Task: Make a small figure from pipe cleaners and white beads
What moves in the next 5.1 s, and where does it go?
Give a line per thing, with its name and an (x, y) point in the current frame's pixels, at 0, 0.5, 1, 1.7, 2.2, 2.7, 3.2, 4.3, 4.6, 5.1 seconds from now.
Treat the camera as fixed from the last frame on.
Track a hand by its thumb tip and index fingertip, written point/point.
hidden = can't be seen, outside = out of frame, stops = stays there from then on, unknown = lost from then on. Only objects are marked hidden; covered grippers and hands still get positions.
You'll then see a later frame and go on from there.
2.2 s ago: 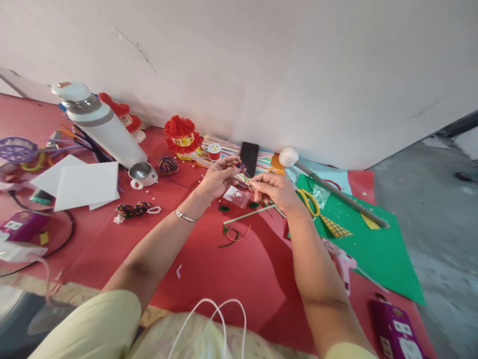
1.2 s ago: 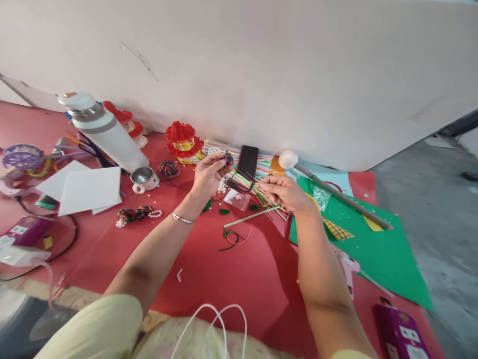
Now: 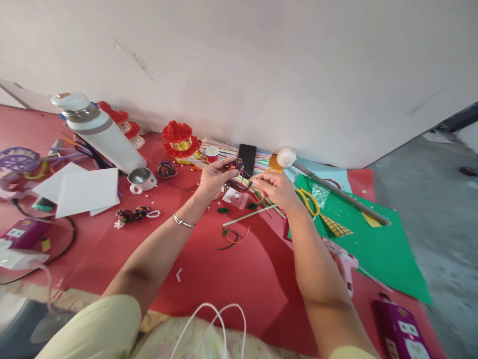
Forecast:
small multicolored yarn bundle: (237, 166) (241, 168) (246, 173) (245, 184) (252, 200) (255, 197) (253, 205) (236, 170) (242, 174) (236, 174)
left hand: (239, 171)/(236, 158) (238, 170)/(238, 162) (240, 174)/(241, 166) (246, 182)/(246, 179) (255, 190)/(254, 193) (257, 192)/(254, 196) (258, 200)/(255, 201) (234, 165)/(234, 164) (238, 168)/(240, 165) (234, 165)/(235, 164)
right hand: (252, 180)/(251, 186) (253, 181)/(252, 187) (250, 180)/(248, 182) (249, 181)/(248, 175) (259, 168)/(258, 179) (259, 172)/(258, 176) (286, 154)/(278, 163) (248, 191)/(246, 192) (245, 185)/(243, 179) (259, 177)/(261, 182)

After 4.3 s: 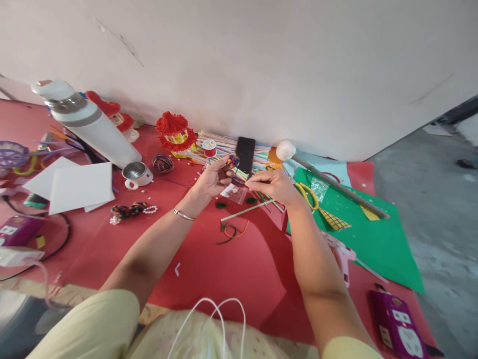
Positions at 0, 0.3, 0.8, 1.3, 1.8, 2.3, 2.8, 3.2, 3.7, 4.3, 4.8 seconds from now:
small multicolored yarn bundle: (234, 164) (240, 168) (234, 168) (242, 173) (254, 181) (259, 179) (259, 184) (255, 182) (247, 191) stops
left hand: (232, 158)/(232, 158) (236, 162)/(238, 159) (231, 158)/(233, 158) (236, 165)/(234, 166) (236, 167)/(233, 166) (246, 172)/(245, 186) (247, 194)/(245, 194) (248, 184)/(244, 186) (246, 186)/(242, 189) stops
right hand: (247, 185)/(245, 187) (243, 179)/(241, 173) (258, 171)/(259, 176) (268, 162)/(271, 169) (271, 160)/(276, 169) (280, 156)/(282, 167) (274, 158)/(273, 167) (263, 162)/(264, 172) (261, 172)/(260, 175) (294, 184)/(295, 180) (294, 196)/(300, 180)

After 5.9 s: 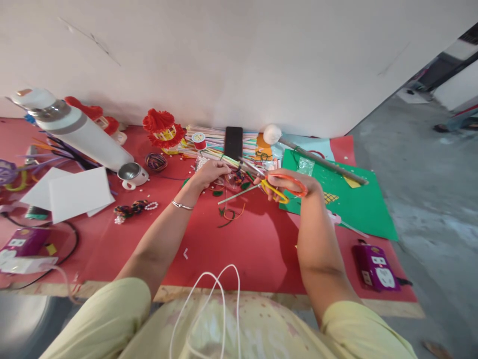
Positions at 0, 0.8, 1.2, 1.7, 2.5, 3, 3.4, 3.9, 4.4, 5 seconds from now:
small multicolored yarn bundle: (237, 178) (235, 181) (237, 182) (236, 181) (243, 177) (243, 168) (243, 172) (245, 174) stops
scissors with yellow and orange handles: (267, 182) (251, 183) (252, 182) (254, 181) (285, 163) (288, 167) stops
left hand: (231, 171)/(229, 174) (232, 176)/(232, 177) (232, 178)/(235, 178) (233, 178)/(235, 177) (239, 174)/(242, 169) (250, 175)/(244, 162) (244, 162)/(248, 167) (243, 160)/(251, 169) (249, 177)/(247, 168) (250, 174)/(248, 169)
right hand: (266, 181)/(259, 184) (250, 180)/(243, 189) unknown

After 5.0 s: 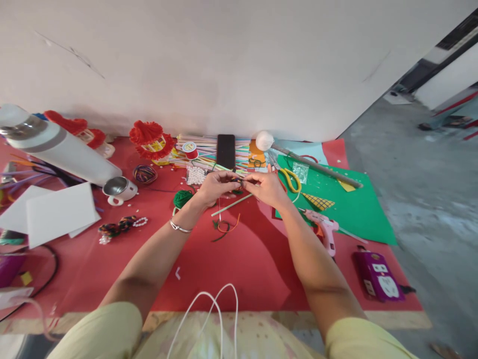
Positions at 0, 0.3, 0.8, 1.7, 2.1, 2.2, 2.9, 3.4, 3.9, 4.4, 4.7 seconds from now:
left hand: (242, 185)/(240, 179) (242, 184)/(240, 179) (240, 184)/(241, 179) (237, 186)/(239, 182) (236, 187)/(241, 180) (237, 186)/(240, 180) (239, 183)/(238, 179) (236, 177)/(235, 174) (235, 180)/(235, 175) (235, 183)/(237, 177) (237, 179)/(235, 171)

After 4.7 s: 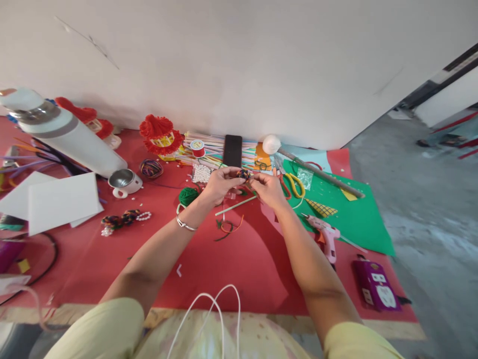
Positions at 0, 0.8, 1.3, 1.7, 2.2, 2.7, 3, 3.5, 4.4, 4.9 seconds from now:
small multicolored yarn bundle: (245, 176) (244, 175) (243, 172) (244, 174) (242, 174) (229, 177) (236, 180) (240, 181) (236, 173) (230, 167)
left hand: (246, 180)/(243, 172) (243, 172)/(244, 173) (246, 175)/(243, 171) (243, 176)/(244, 173) (240, 170)/(243, 175) (228, 168)/(235, 171) (234, 184)/(241, 172) (245, 190)/(246, 176) (242, 182)/(240, 168) (236, 174)/(232, 160)
right hand: (250, 181)/(249, 185) (248, 178)/(248, 185) (246, 178)/(246, 184) (247, 178)/(246, 185) (248, 179)/(248, 188) (253, 178)/(250, 179) (259, 173)/(256, 174) (263, 171)/(260, 173) (250, 185)/(248, 187) (247, 201)/(246, 202)

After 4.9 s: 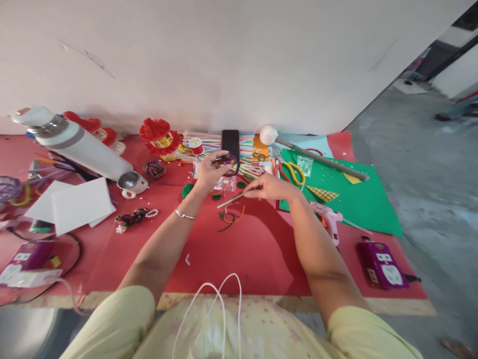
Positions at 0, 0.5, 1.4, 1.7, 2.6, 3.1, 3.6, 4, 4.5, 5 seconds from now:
scissors with yellow and orange handles: (285, 168) (285, 168) (285, 168) (285, 168) (285, 168) (284, 165) (286, 165) (288, 164) (271, 167) (253, 170)
left hand: (232, 167)/(228, 154) (229, 162)/(224, 152) (228, 162)/(228, 155) (225, 161)/(228, 157) (221, 155)/(227, 153) (223, 157)/(226, 156) (225, 161)/(228, 154) (225, 162)/(226, 152) (221, 161)/(221, 148) (220, 160)/(220, 148)
right hand: (245, 192)/(244, 193) (254, 177)/(253, 178) (241, 186)/(240, 184) (265, 166)/(266, 167) (292, 174)/(297, 164) (291, 174)/(290, 163) unknown

